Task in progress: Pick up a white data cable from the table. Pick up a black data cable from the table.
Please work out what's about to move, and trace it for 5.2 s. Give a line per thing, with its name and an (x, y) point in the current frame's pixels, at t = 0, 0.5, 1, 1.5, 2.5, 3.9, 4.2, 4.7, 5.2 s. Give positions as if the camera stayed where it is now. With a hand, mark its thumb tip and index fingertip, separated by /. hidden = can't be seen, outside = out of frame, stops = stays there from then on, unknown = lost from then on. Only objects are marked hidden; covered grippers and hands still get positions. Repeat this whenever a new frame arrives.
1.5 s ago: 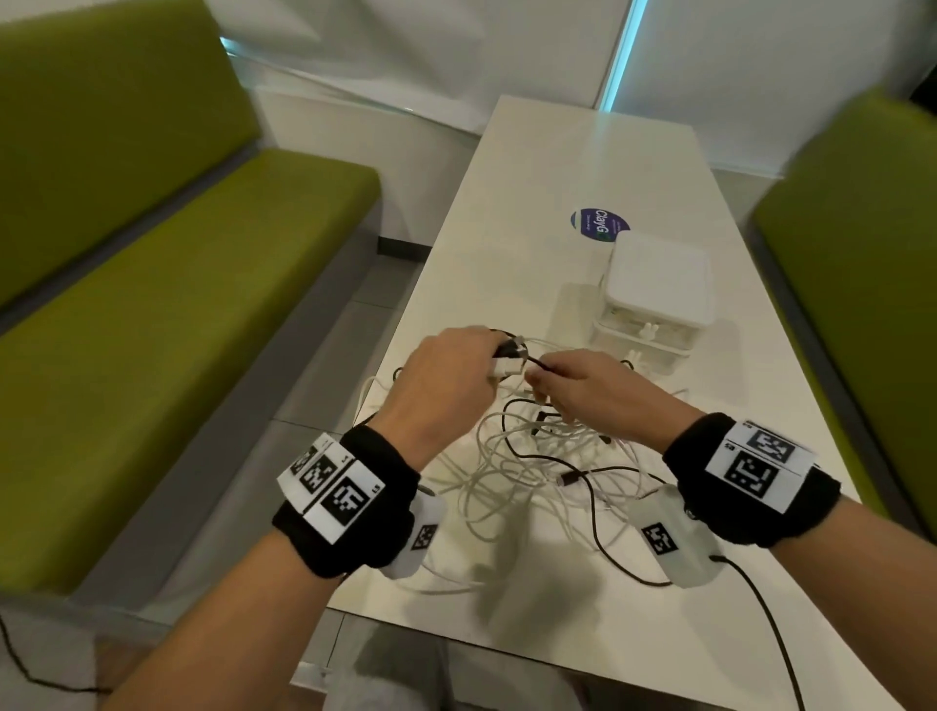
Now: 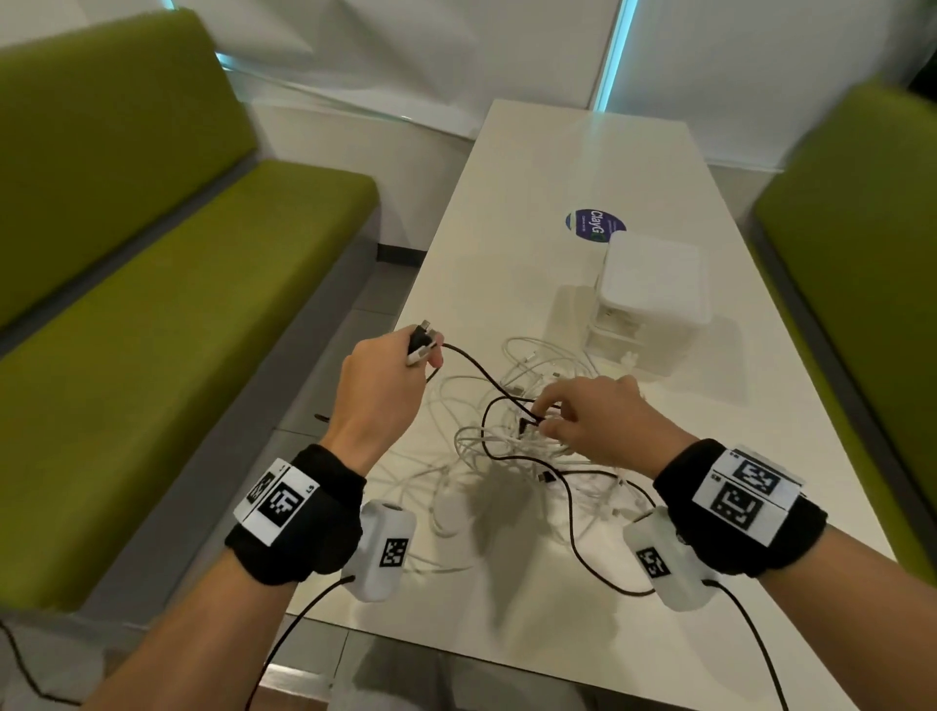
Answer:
bunch of black and white data cables: (422, 344) (338, 311) (239, 332) (322, 326) (469, 380) (393, 335) (506, 405) (298, 225) (441, 315)
black data cable: (568, 491) (568, 491) (568, 491) (568, 491) (536, 486) (487, 431) (535, 458) (482, 298) (493, 336)
left hand: (412, 344)/(434, 368) (344, 296)/(370, 322) (240, 329)/(244, 319) (341, 293)/(372, 339) (494, 352)/(521, 406) (460, 315)/(482, 348) (555, 407)/(496, 450) (344, 209)/(371, 227) (423, 311)/(443, 264)
right hand: (536, 416)/(534, 412) (545, 429)/(547, 417) (503, 409)/(524, 427) (521, 390)/(528, 402) (572, 399)/(589, 404) (528, 412)/(581, 445) (520, 406)/(524, 450) (522, 408)/(559, 456) (537, 388)/(564, 437)

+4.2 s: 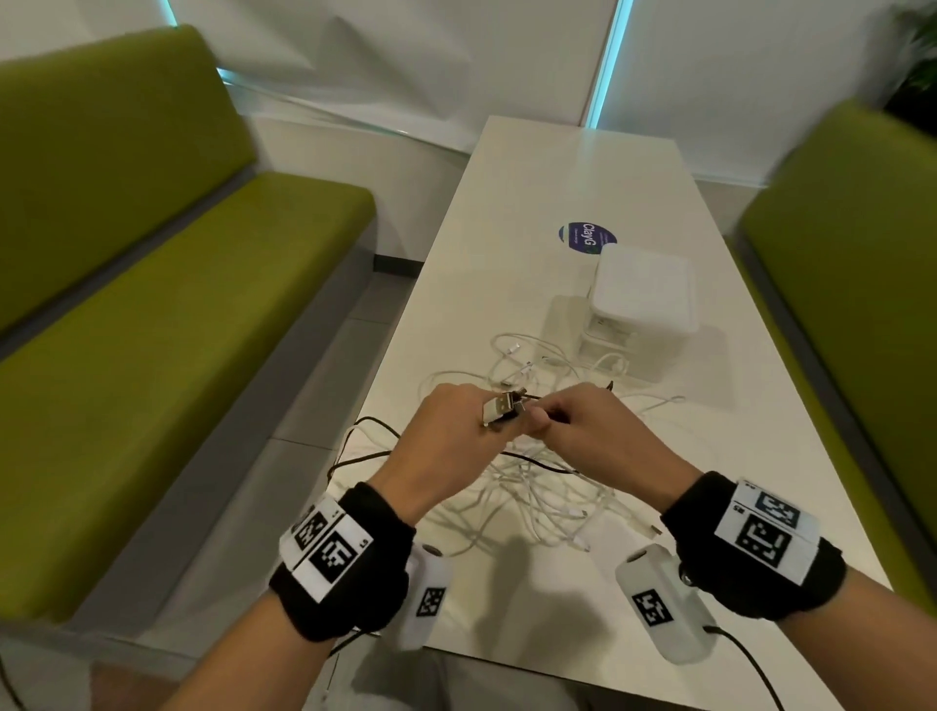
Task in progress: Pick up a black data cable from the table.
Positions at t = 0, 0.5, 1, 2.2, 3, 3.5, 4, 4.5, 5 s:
bunch of black and white data cables: (502, 408) (307, 236) (440, 322) (354, 319) (534, 369) (426, 321) (289, 316) (203, 325) (298, 336)
black data cable: (530, 459) (479, 305) (490, 342) (496, 322) (526, 424) (509, 346) (402, 287) (246, 384) hidden
left hand: (549, 410)/(493, 450) (350, 222)/(376, 239) (423, 318)/(443, 273) (370, 301)/(389, 325) (511, 367)/(535, 358) (401, 328)/(427, 339) (275, 320)/(285, 325) (187, 345)/(198, 338) (314, 316)/(343, 339)
right hand: (516, 410)/(520, 451) (517, 411)/(553, 457) (532, 393)/(558, 439) (551, 350)/(539, 379) (531, 375)/(525, 385) (553, 366)/(555, 382) (435, 344)/(427, 316) (411, 407)/(399, 380) (463, 394)/(457, 396)

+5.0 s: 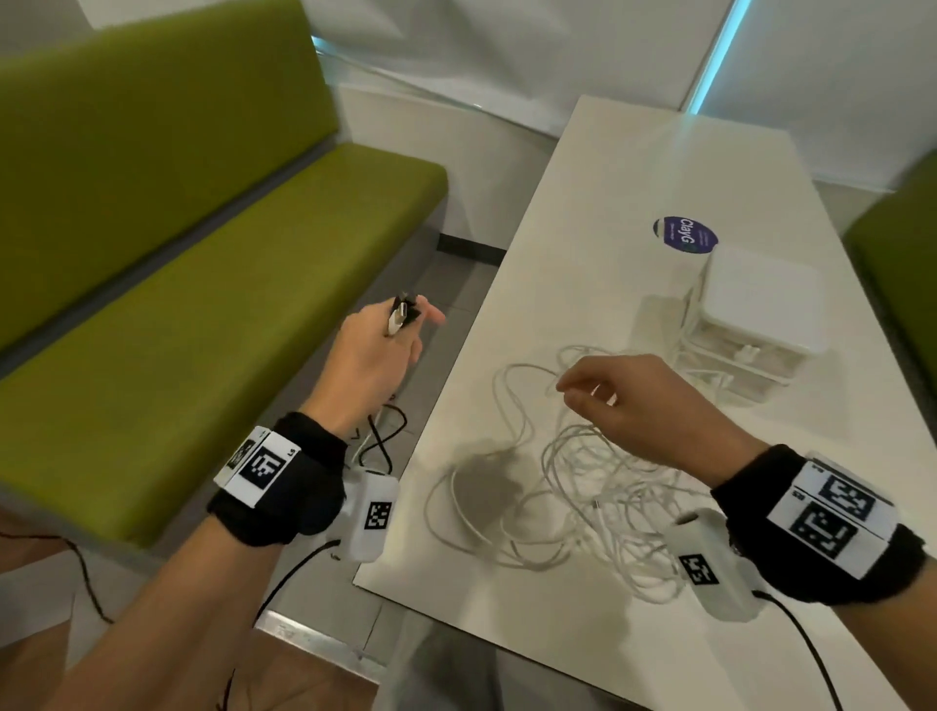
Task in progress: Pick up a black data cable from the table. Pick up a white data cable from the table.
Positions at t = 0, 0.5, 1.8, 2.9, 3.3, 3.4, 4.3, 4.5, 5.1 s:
bunch of black and white data cables: (401, 314) (528, 380) (647, 445) (450, 241) (627, 350) (640, 360) (478, 221) (466, 247) (645, 406)
white data cable: hidden (601, 506) (682, 457) (580, 362) (623, 407) (628, 418) (612, 276) (578, 304) (621, 447)
left hand: (419, 295)/(443, 321) (553, 362)/(564, 408) (687, 461)/(669, 504) (484, 200)/(544, 283) (647, 346)/(671, 327) (654, 358)/(630, 394) (537, 191)/(583, 230) (498, 229)/(535, 256) (607, 405)/(654, 379)
right hand: (565, 393)/(555, 394) (599, 509)/(613, 511) (716, 417)/(676, 473) (695, 368)/(685, 401) (640, 354)/(646, 389) (637, 373)/(637, 401) (653, 358)/(651, 397) (635, 396)/(635, 418) (642, 420)/(652, 437)

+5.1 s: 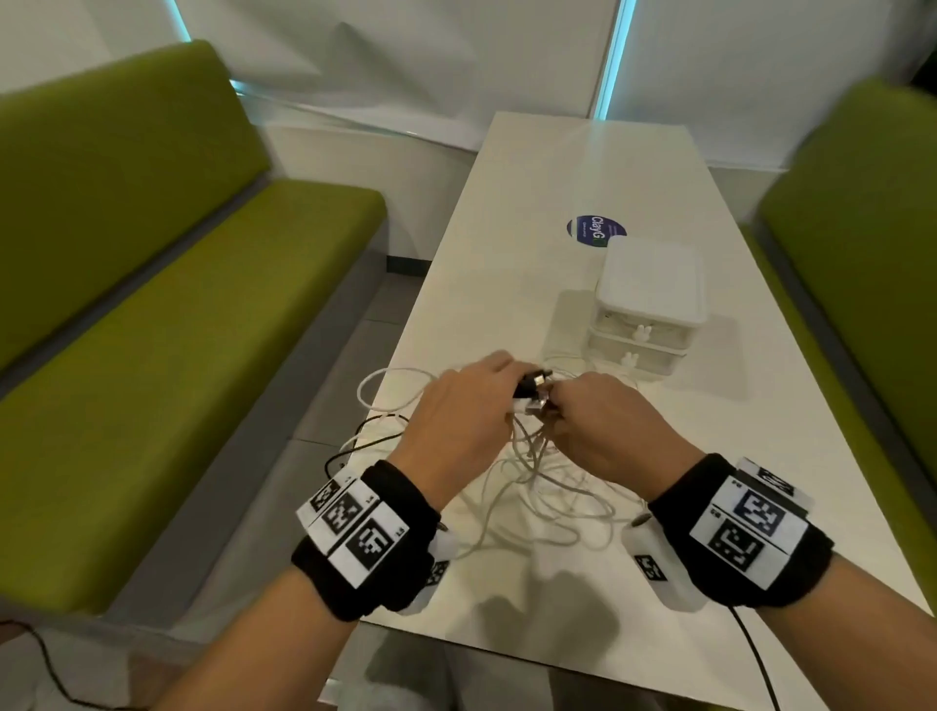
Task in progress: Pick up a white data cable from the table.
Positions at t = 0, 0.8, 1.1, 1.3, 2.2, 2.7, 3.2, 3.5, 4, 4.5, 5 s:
bunch of black and white data cables: (533, 391) (368, 297) (288, 292) (295, 301) (496, 394) (341, 321) (283, 331) (195, 321) (336, 347) (466, 378) (502, 387)
white data cable: (520, 432) (485, 326) (474, 309) (477, 298) (525, 403) (439, 348) (358, 337) (261, 343) hidden hidden hidden
tangle of white cables: (542, 476) (552, 442) (583, 443) (600, 439) (560, 470) stops
left hand: (499, 396)/(539, 367) (373, 294)/(408, 303) (309, 283)/(332, 283) (314, 288)/(338, 302) (473, 394)/(497, 396) (360, 314)/(385, 327) (294, 320)/(316, 327) (204, 317)/(210, 321) (344, 338)/(365, 343) (488, 362)/(511, 381) (522, 374)/(543, 398)
right hand: (536, 405)/(549, 419) (597, 413)/(565, 368) (653, 385)/(627, 363) (655, 384)/(637, 369) (543, 441)/(548, 425) (517, 446)/(549, 394) (536, 430)/(546, 409) (528, 442)/(548, 431) (529, 415)/(550, 407) (686, 373)/(665, 365) (658, 456)/(668, 444)

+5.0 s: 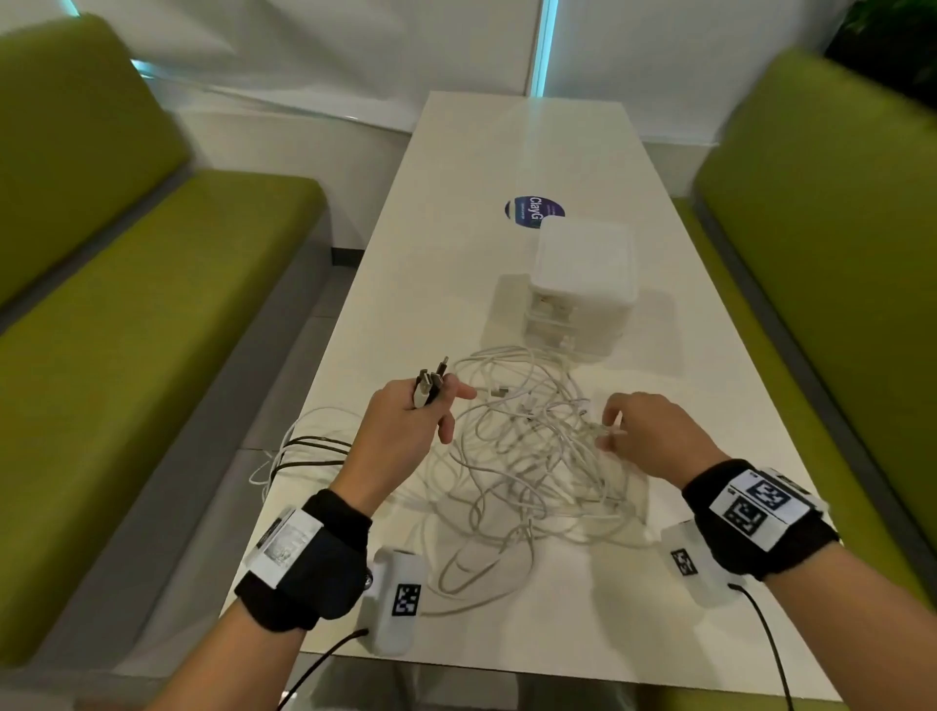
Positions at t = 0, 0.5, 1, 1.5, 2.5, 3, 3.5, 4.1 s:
bunch of black and white data cables: (427, 386) (439, 384) (457, 392) (445, 396) (349, 336) (290, 314) (424, 368) (285, 338)
white data cable: (597, 431) (476, 364) (462, 428) (460, 443) (401, 400) (420, 389) (469, 356) (392, 324)
left hand: (447, 371)/(473, 393) (468, 360)/(493, 378) (473, 403)/(480, 429) (451, 399)/(449, 430) (376, 303)/(433, 350) (328, 284)/(379, 346) (423, 369)/(440, 385) (299, 320)/(307, 312)
right hand: (599, 440)/(609, 426) (464, 367)/(472, 353) (452, 370)/(442, 345) (456, 381)/(436, 354) (405, 430)/(408, 403) (476, 378)/(531, 416) (480, 366)/(542, 381) (492, 362)/(536, 400)

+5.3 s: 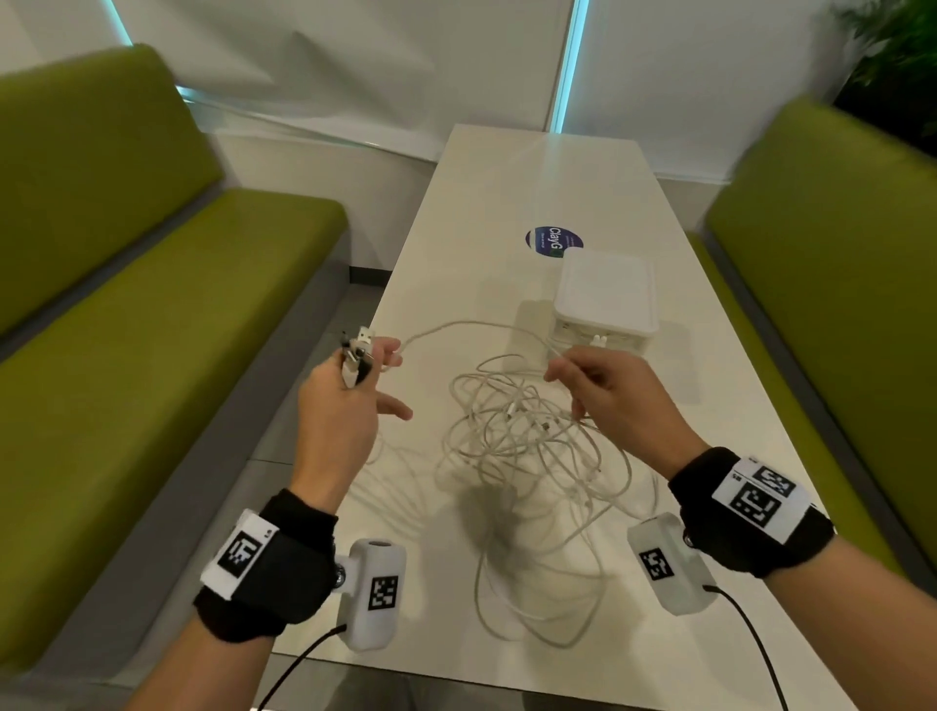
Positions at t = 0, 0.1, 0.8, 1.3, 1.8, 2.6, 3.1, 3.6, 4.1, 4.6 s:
bunch of black and white data cables: (357, 359) (363, 368) (480, 435) (332, 340) (447, 405) (243, 338) (168, 348) (213, 364) (331, 376) (361, 390)
white data cable: (471, 323) (462, 329) (436, 330) (426, 375) (487, 401) (414, 327) (292, 329) (262, 463) hidden hidden
left hand: (375, 340)/(401, 344) (382, 350)/(400, 338) (452, 449)/(521, 393) (357, 329)/(380, 334) (423, 414)/(474, 345) (274, 310)/(292, 328) (194, 329)/(216, 337) (227, 338)/(264, 355) (349, 352)/(382, 387) (380, 368)/(405, 405)
right hand: (554, 360)/(550, 387) (543, 367)/(537, 391) (492, 420)/(484, 439) (502, 430)/(534, 471) (480, 401)/(500, 453) (508, 405)/(531, 432) (488, 417)/(489, 418) (514, 363)/(509, 368) (503, 387)/(501, 394) (495, 398)/(494, 400)

